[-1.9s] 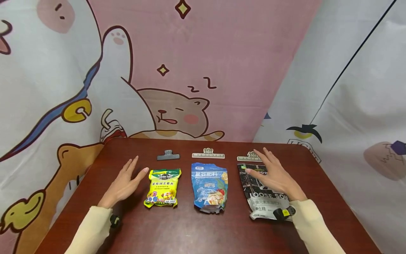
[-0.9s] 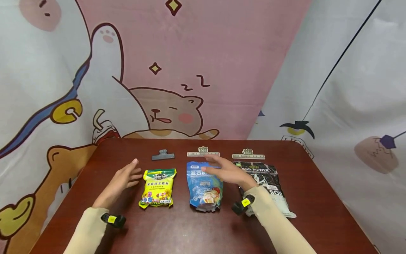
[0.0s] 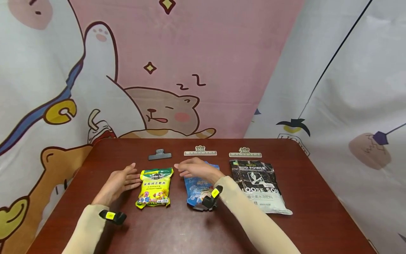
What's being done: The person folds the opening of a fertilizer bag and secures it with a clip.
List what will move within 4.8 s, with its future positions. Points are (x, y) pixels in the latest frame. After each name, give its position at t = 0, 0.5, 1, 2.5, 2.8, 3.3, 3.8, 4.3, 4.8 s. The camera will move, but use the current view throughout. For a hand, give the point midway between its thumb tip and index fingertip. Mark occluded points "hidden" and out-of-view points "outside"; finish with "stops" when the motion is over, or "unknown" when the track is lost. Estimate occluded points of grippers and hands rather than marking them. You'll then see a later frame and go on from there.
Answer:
yellow fertilizer bag: (155, 188) (155, 188) (155, 188) (155, 181) (155, 178) stops
left hand: (140, 166) (144, 173) (144, 176) (145, 167) (144, 164) (144, 163) stops
right hand: (180, 167) (174, 170) (176, 170) (173, 168) (173, 165) (174, 165) (173, 169) (171, 169) (171, 163)

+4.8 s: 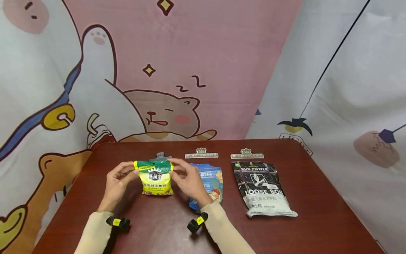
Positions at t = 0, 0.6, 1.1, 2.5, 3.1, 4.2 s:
yellow fertilizer bag: (155, 181) (155, 181) (156, 182) (155, 188) stops
left hand: (141, 168) (144, 168) (146, 170) (152, 177) (157, 180) (154, 182)
right hand: (172, 167) (170, 169) (170, 170) (166, 176) (158, 179) (161, 180)

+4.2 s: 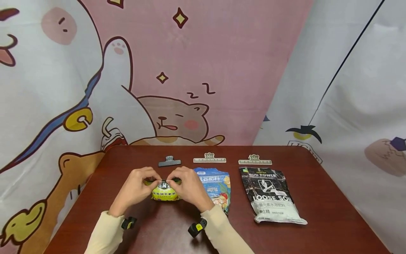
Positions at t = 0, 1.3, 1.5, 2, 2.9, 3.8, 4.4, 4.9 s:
left hand: (164, 183) (161, 183) (160, 184) (160, 184) (157, 183) (156, 184) (156, 183) (156, 181)
right hand: (170, 181) (174, 182) (176, 182) (176, 183) (179, 183) (181, 184) (181, 183) (181, 170)

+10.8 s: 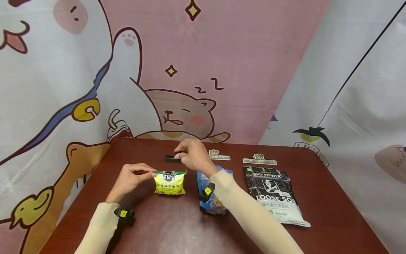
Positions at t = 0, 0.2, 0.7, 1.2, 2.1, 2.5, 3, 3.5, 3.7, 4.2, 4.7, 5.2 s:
yellow fertilizer bag: (169, 183) (169, 183) (169, 184) (169, 184) (168, 185) (168, 185) (169, 184) (169, 184) (169, 184) (168, 186) (166, 189) (165, 192)
dark gray bag clip: (176, 159) (173, 161) (168, 166) (166, 170) (166, 171) (167, 171) (168, 171) (169, 171) (168, 169) (169, 168) (167, 170) (167, 173)
right hand: (179, 155) (176, 157) (171, 162) (167, 166) (165, 169) (167, 170) (179, 172) (186, 174) (186, 173) (185, 173) (183, 175) (182, 178)

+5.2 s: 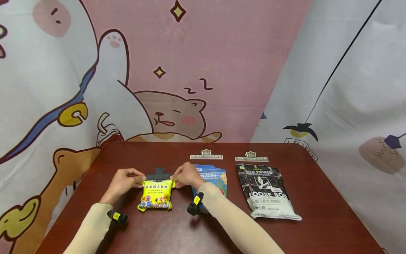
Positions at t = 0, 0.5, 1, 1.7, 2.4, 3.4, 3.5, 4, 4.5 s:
left hand: (149, 177) (149, 179) (151, 171) (167, 160) (192, 164) (198, 175) (198, 175) (200, 173) (199, 170)
right hand: (175, 179) (176, 181) (177, 175) (201, 162) (229, 160) (229, 175) (228, 175) (229, 172) (229, 169)

